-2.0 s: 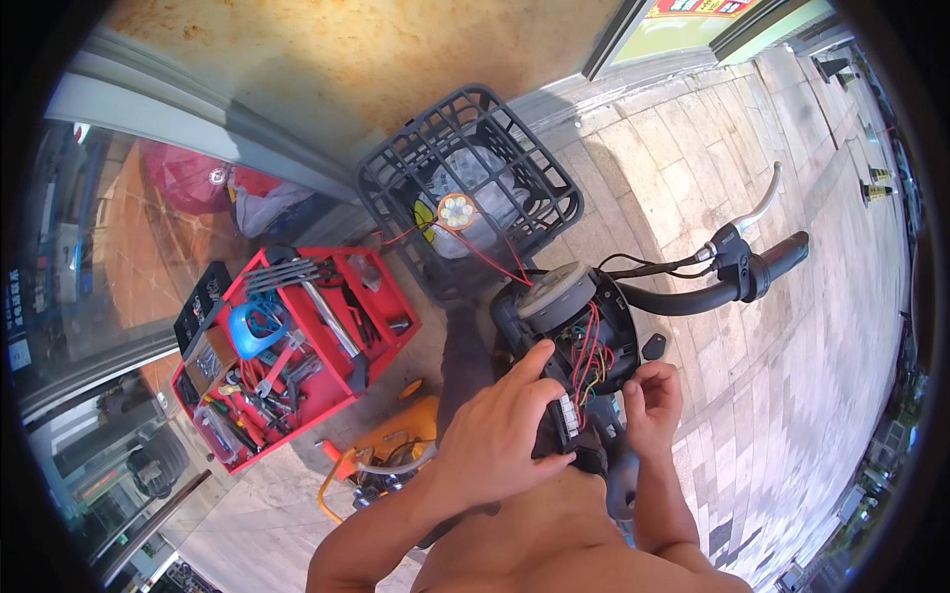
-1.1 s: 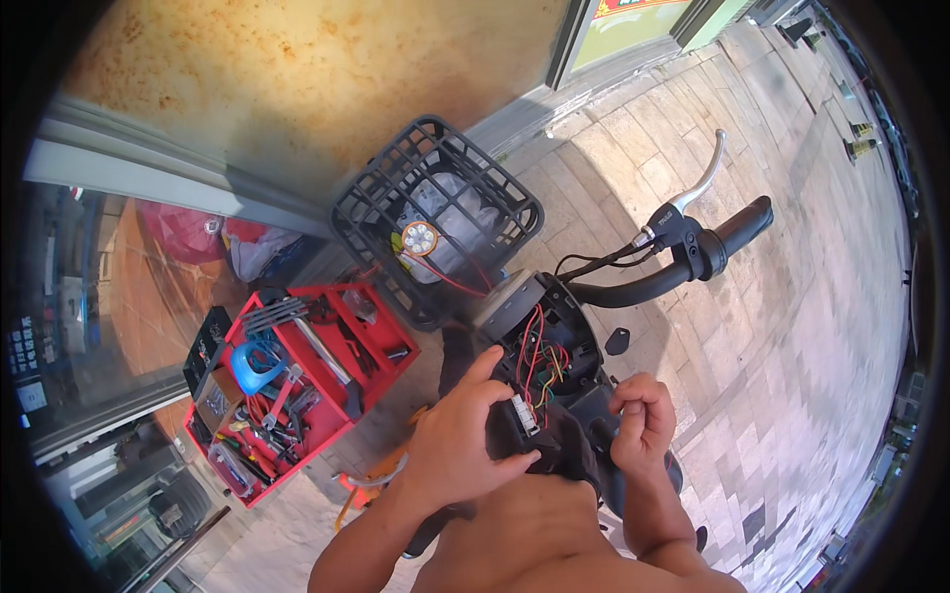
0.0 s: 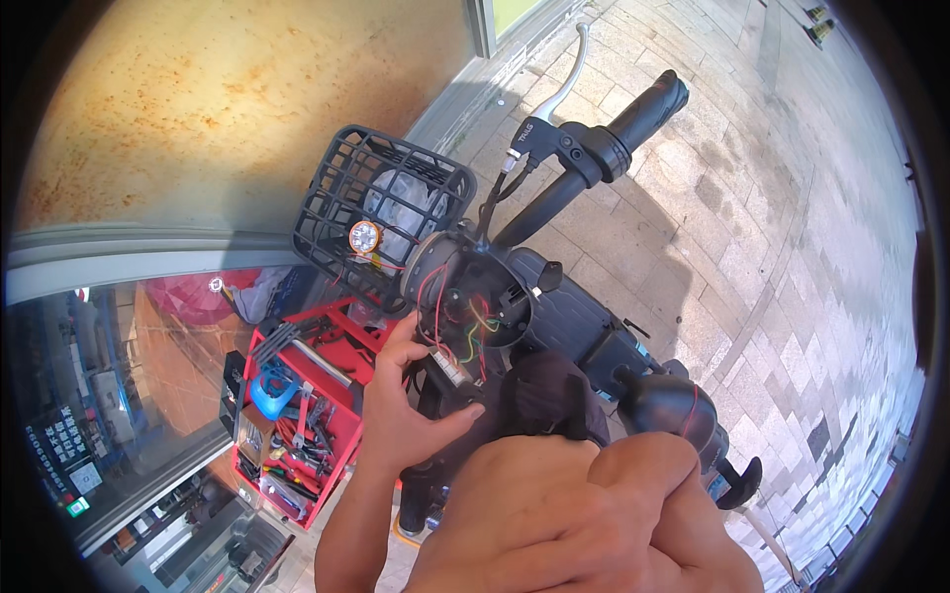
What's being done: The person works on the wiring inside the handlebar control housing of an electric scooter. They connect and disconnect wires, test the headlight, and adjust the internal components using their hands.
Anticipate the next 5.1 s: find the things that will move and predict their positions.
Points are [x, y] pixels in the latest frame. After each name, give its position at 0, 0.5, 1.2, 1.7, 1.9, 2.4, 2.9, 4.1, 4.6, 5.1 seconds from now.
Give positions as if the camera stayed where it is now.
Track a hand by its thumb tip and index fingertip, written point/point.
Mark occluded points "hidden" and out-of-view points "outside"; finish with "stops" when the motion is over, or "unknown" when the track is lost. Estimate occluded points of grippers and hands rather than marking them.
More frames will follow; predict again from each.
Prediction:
right hand: outside [528, 336]/[519, 312] [516, 336]/[505, 322] [517, 328]/[510, 304] [521, 323]/[511, 296] [522, 317]/[511, 291] [518, 307]/[507, 291] [518, 318]/[508, 315] [516, 323]/[506, 319] [513, 317]/[498, 303]

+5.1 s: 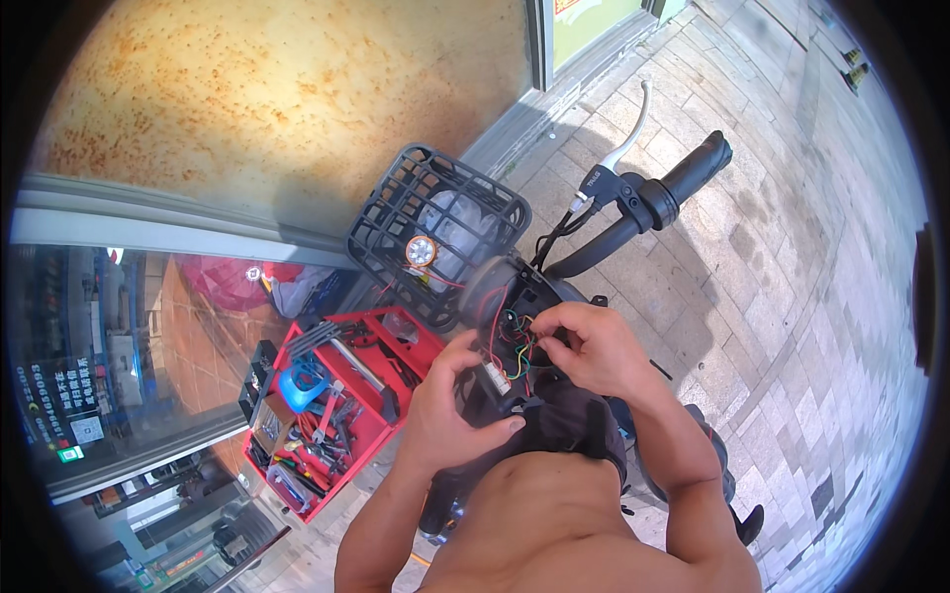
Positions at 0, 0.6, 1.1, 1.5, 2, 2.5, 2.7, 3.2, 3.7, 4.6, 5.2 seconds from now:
black display cover with white connector: [488, 388] [490, 389] [493, 391] [492, 391] [491, 391] [464, 381] [466, 376] [469, 378] [490, 389] stops
bundle of colored wires: [522, 339] [527, 337] [528, 337] [527, 338] [526, 338] [502, 339] [499, 347] [483, 349] [518, 342] [528, 341] [532, 340]
left hand: [517, 420]/[479, 355] [518, 422]/[478, 357] [519, 423]/[478, 360] [519, 424]/[478, 359] [519, 424]/[477, 359] [487, 416]/[449, 355] [477, 402]/[449, 342] [503, 368]/[494, 329] [514, 420]/[475, 353] [523, 425]/[475, 353] [522, 424]/[475, 351]
right hand: [552, 343]/[540, 329] [558, 339]/[548, 325] [547, 344]/[545, 333] [549, 340]/[549, 335] [549, 337]/[548, 331] [522, 338]/[523, 330] [513, 333]/[515, 326] [501, 328]/[506, 324] [527, 325]/[525, 319] [553, 335]/[547, 324] [562, 335]/[564, 330]

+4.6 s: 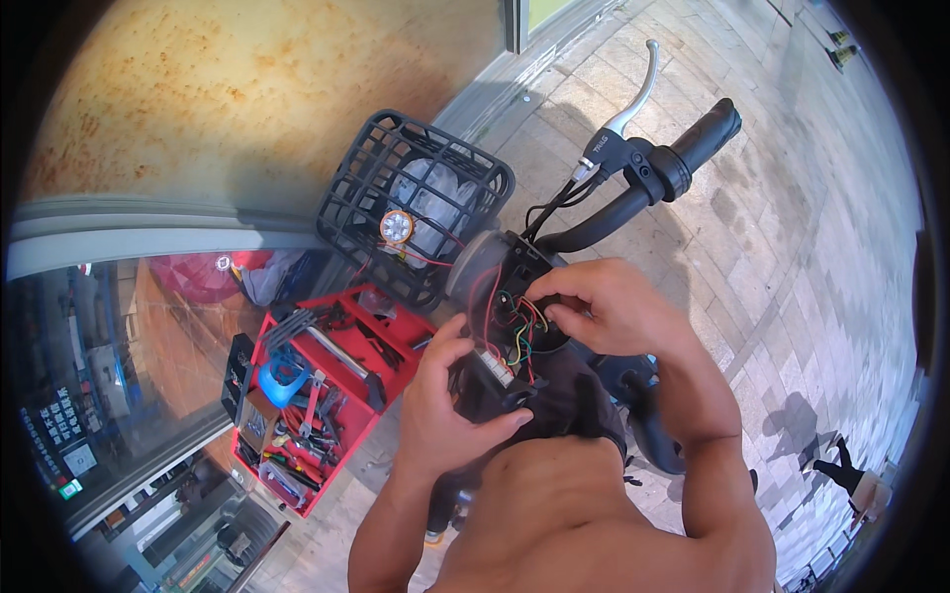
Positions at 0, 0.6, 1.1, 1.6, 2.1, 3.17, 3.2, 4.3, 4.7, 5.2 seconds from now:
right hand: [553, 315]/[545, 304] [560, 314]/[562, 308] [564, 325]/[563, 316] [561, 318]/[558, 308] [561, 327]/[558, 316] [548, 359]/[538, 332] [548, 358]/[538, 333] [550, 357]/[538, 328] [547, 362]/[532, 330] [543, 357]/[530, 337]

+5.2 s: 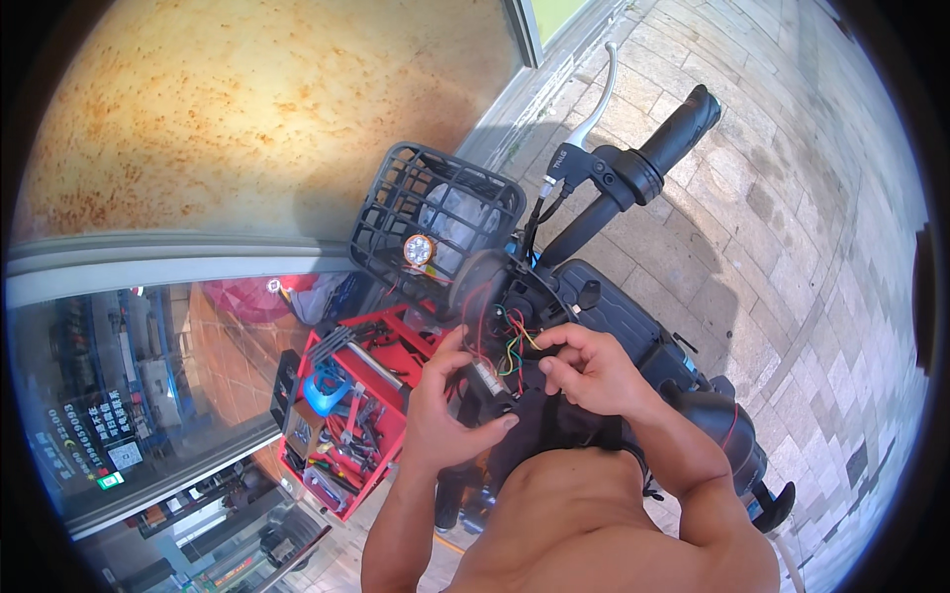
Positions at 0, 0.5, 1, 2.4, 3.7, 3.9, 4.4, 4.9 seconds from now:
right hand: [545, 366]/[535, 347] [545, 348]/[547, 342] [551, 329]/[538, 314] [548, 331]/[538, 320] [550, 331]/[544, 324] [549, 332]/[545, 326] [553, 343]/[544, 326] [554, 347]/[545, 324]

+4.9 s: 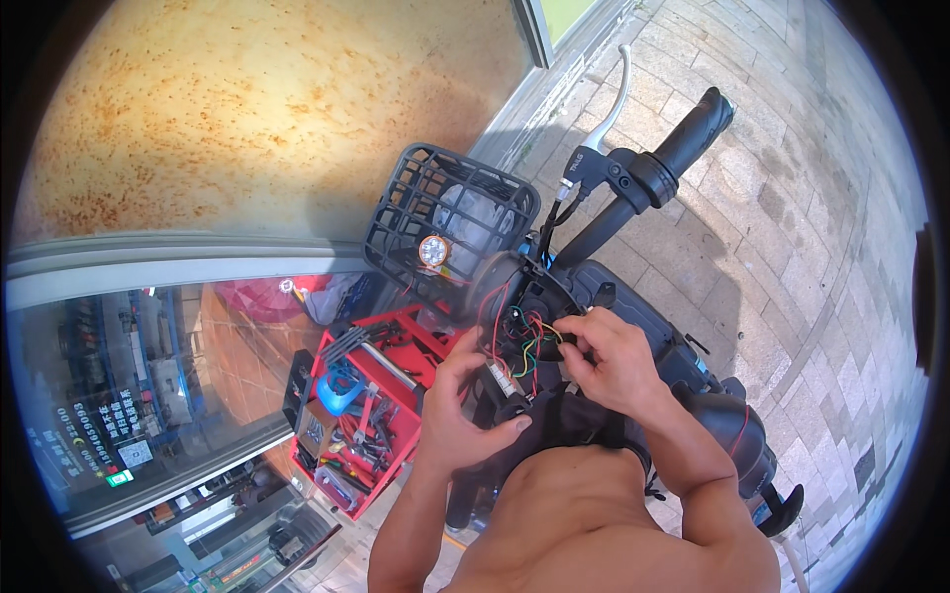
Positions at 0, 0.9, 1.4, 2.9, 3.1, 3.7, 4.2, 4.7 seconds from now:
right hand: [568, 348]/[560, 326] [571, 353]/[559, 335] [568, 353]/[557, 331] [536, 369]/[522, 347] [535, 366]/[529, 354] [576, 337]/[574, 319] [562, 340]/[560, 325] [543, 359]/[536, 347]

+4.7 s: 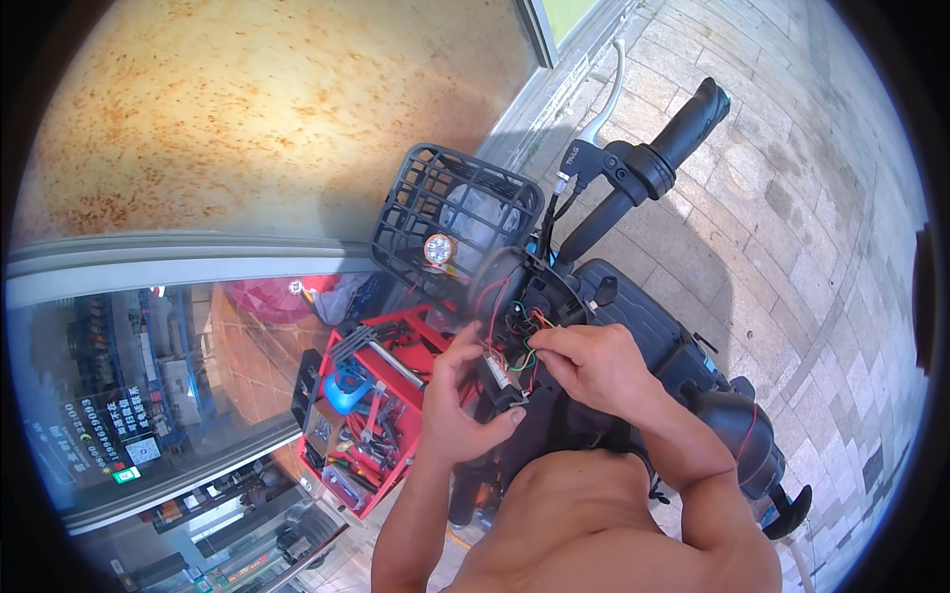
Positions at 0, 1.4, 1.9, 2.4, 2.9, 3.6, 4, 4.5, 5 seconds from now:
right hand: [546, 354]/[538, 342] [531, 370]/[529, 348] [545, 370]/[545, 357] [563, 378]/[562, 359] [558, 384]/[552, 346] [534, 365]/[534, 358] [533, 364]/[538, 362] [535, 367]/[536, 371] [541, 360]/[536, 367]

